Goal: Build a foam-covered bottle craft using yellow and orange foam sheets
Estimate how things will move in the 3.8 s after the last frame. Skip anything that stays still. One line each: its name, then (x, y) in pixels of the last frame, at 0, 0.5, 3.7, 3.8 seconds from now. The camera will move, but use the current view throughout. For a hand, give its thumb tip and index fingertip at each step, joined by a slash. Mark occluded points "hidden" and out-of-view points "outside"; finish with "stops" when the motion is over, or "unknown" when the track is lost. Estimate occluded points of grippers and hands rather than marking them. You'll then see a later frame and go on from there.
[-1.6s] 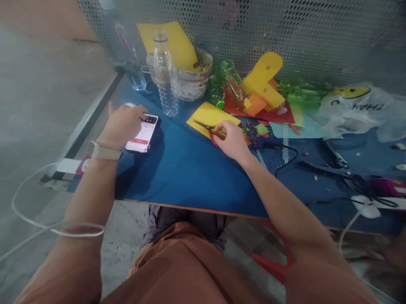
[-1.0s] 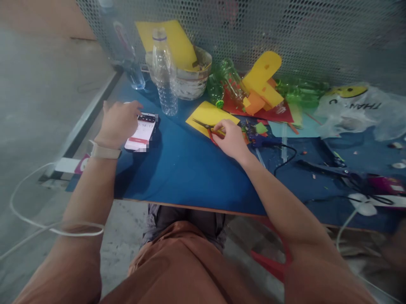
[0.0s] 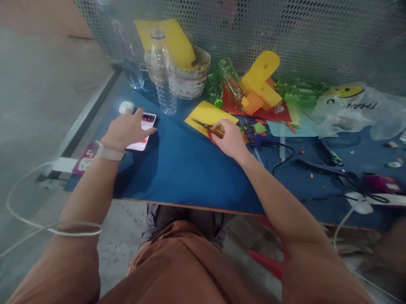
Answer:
left hand: (156, 128)/(144, 114) (152, 135)/(151, 115) (128, 107)/(125, 106) (126, 107)/(124, 108)

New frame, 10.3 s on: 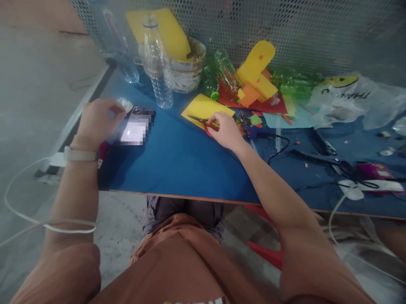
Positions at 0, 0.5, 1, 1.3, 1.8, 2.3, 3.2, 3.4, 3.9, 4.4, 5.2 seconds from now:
red and yellow handled scissors: (207, 122) (207, 122) (207, 122) (207, 122) (207, 122) (206, 122) (207, 122) (207, 122) (207, 122) (207, 122) (225, 108)
left hand: (123, 113)/(123, 114) (128, 116)/(133, 117) (129, 116)/(134, 118) (131, 117)/(135, 118) (130, 117)/(135, 118) (136, 115)/(133, 112) (138, 105)/(145, 107) (138, 105)/(145, 108) (131, 107)/(136, 100) (133, 106)/(137, 104) (195, 131)/(196, 119)
right hand: (209, 127)/(210, 126) (209, 127)/(209, 126) (209, 127)/(210, 126) (209, 127)/(210, 126) (209, 127)/(210, 127) (209, 127)/(209, 127) (209, 128)/(210, 127) (209, 128)/(210, 127) (209, 128)/(210, 127) (209, 128)/(209, 127) (216, 114)/(225, 108)

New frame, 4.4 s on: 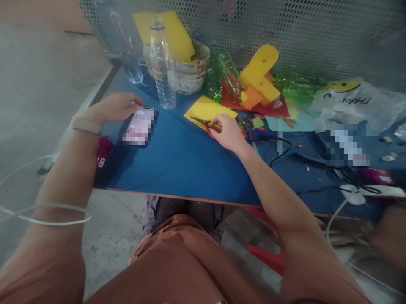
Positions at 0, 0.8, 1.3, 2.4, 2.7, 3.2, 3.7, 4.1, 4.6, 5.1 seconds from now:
red and yellow handled scissors: (209, 123) (228, 110) (232, 108) (225, 113) (224, 113) stops
left hand: (137, 106)/(140, 104) (197, 132)/(198, 120) (196, 133)/(198, 120) (195, 133)/(199, 120) (190, 131)/(194, 122) (131, 116)/(134, 113) (130, 117)/(134, 115) (128, 116)/(133, 114) (135, 116)/(138, 115) (140, 128)/(145, 129)
right hand: (211, 130)/(212, 128) (219, 116)/(228, 110) (223, 111)/(234, 99) (219, 116)/(226, 97) (219, 116)/(224, 99) (220, 117)/(229, 95) (220, 118)/(230, 94) (220, 119)/(231, 93) (220, 118)/(231, 93) (219, 118)/(229, 96)

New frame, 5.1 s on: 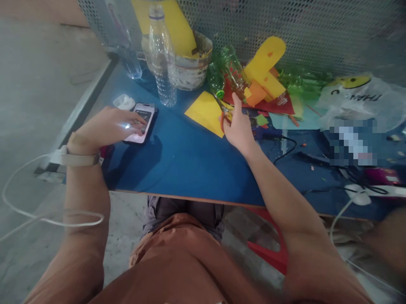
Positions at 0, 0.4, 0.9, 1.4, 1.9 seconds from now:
left hand: (139, 126)/(144, 127) (127, 111)/(131, 114) (139, 126)/(139, 130) (131, 116)/(133, 118) unknown

